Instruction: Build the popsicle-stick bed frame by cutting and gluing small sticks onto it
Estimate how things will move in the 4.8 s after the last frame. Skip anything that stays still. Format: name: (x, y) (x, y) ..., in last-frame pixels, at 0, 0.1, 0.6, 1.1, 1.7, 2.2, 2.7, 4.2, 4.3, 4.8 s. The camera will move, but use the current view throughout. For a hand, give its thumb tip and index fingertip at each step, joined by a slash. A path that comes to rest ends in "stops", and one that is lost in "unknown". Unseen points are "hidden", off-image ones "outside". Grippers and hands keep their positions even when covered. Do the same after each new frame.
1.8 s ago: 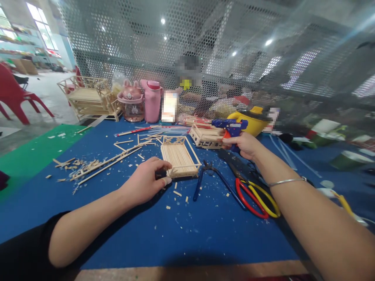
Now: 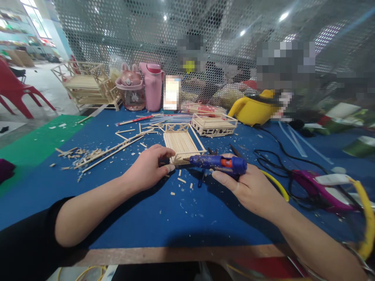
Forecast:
blue hot glue gun: (218, 163) (218, 163) (219, 163) (221, 162) (222, 162) (218, 166) hidden (226, 117) stops
short cut wooden stick: (182, 180) (182, 180) (182, 180) (182, 180) (182, 180) (182, 180) (182, 180) (182, 180) (182, 180) (185, 157)
left hand: (171, 166)/(176, 156) (171, 166)/(176, 156) (172, 166)/(175, 156) (172, 165)/(175, 156) (172, 166)/(176, 156) (172, 166)/(175, 156) (171, 166)/(177, 157) (158, 140)/(161, 136) (150, 130)/(152, 126) (169, 159)/(174, 149)

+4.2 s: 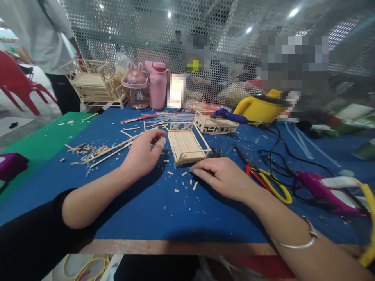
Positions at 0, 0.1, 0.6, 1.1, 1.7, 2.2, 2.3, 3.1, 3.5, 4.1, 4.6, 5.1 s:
short cut wooden stick: (184, 173) (184, 173) (190, 156) (186, 157) (187, 157) (188, 157) (188, 157) (186, 158) hidden hidden hidden hidden
left hand: (163, 139)/(166, 135) (155, 128)/(158, 125) (174, 157)/(178, 147) (179, 160)/(180, 160) stops
right hand: (193, 172)/(189, 173) (192, 171)/(186, 170) (195, 159)/(190, 157) (191, 157)/(185, 154) (195, 158)/(188, 153) (193, 160)/(190, 154) (191, 160)/(190, 154) (192, 161)/(195, 167) (196, 159)/(193, 157) (192, 158)/(187, 156) (193, 159)/(188, 156) (195, 160)/(191, 155)

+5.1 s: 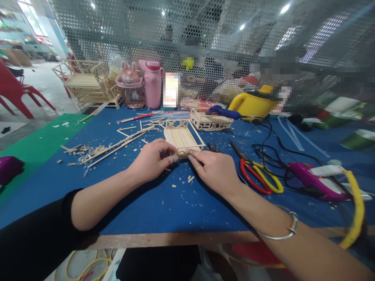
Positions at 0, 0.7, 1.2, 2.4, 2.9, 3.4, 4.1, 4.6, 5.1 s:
stick bed frame with slatted base: (182, 138) (192, 134) stops
left hand: (175, 157)/(176, 156) (153, 132)/(156, 126) (156, 124)/(155, 121) (255, 134)/(235, 132) (258, 130)/(242, 132) (285, 159)/(253, 141) (176, 105)/(219, 109) (171, 112)/(207, 110) (199, 125)/(205, 108)
right hand: (191, 156)/(187, 151) (227, 130)/(227, 137) (236, 110)/(229, 125) (302, 133)/(213, 127) (326, 176)/(209, 144) (318, 183)/(220, 170) (247, 127)/(234, 119) (220, 145)/(214, 132) (215, 137)/(198, 136)

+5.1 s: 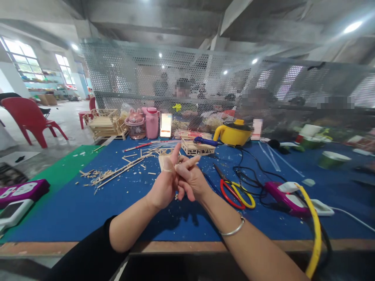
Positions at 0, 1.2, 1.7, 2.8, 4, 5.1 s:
left hand: (165, 155)/(178, 143) (183, 159)/(190, 162) (154, 141)/(156, 143) (166, 182)/(164, 189) (167, 178)/(165, 156) (151, 166)/(153, 159)
right hand: (178, 161)/(175, 161) (184, 160)/(196, 137) (194, 143)/(190, 136) (171, 187)/(169, 184) (171, 172)/(173, 173) (177, 191)/(175, 194)

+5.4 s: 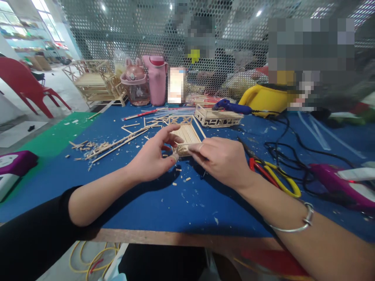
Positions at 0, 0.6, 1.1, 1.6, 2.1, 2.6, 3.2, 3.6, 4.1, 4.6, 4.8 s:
left hand: (176, 156)/(182, 127) (179, 152)/(181, 127) (179, 152)/(179, 127) (178, 155)/(179, 126) (180, 154)/(179, 129) (174, 156)/(178, 127) (179, 152)/(179, 126) (174, 151)/(174, 123) (174, 150)/(176, 139) (180, 150)/(183, 147) (180, 150)/(181, 149)
right hand: (192, 150)/(192, 150) (190, 151)/(189, 149) (193, 149)/(190, 122) (192, 146)/(188, 125) (192, 147)/(186, 124) (192, 147)/(186, 124) (192, 146)/(185, 124) (192, 146)/(184, 125) (191, 146)/(185, 124) (190, 147)/(187, 122) (189, 146)/(187, 121)

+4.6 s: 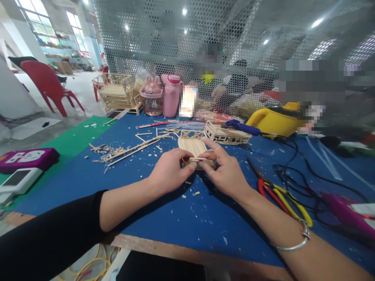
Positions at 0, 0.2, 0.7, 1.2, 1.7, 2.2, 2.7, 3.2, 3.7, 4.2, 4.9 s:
blue hot glue gun: (242, 127) (242, 127) (242, 127) (242, 127) (242, 127) (242, 127) (242, 127) (242, 127) (244, 128) (252, 118) (257, 179)
left hand: (191, 164)/(194, 161) (191, 164)/(192, 163) (192, 173)/(193, 157) (190, 171)/(191, 157) (186, 175)/(186, 159) (168, 150)/(173, 141) (178, 151)/(181, 146) (174, 166)/(184, 156) (180, 169)/(185, 159) (181, 168)/(181, 168) (182, 167)/(184, 168)
right hand: (201, 162)/(200, 138) (200, 162)/(201, 138) (201, 162)/(202, 137) (205, 167)/(205, 137) (232, 157)/(231, 155) (204, 169)/(202, 164) (200, 169)/(199, 162) (197, 165)/(196, 163) (254, 136)/(250, 123) (246, 119)/(247, 123) (261, 191)/(251, 212)

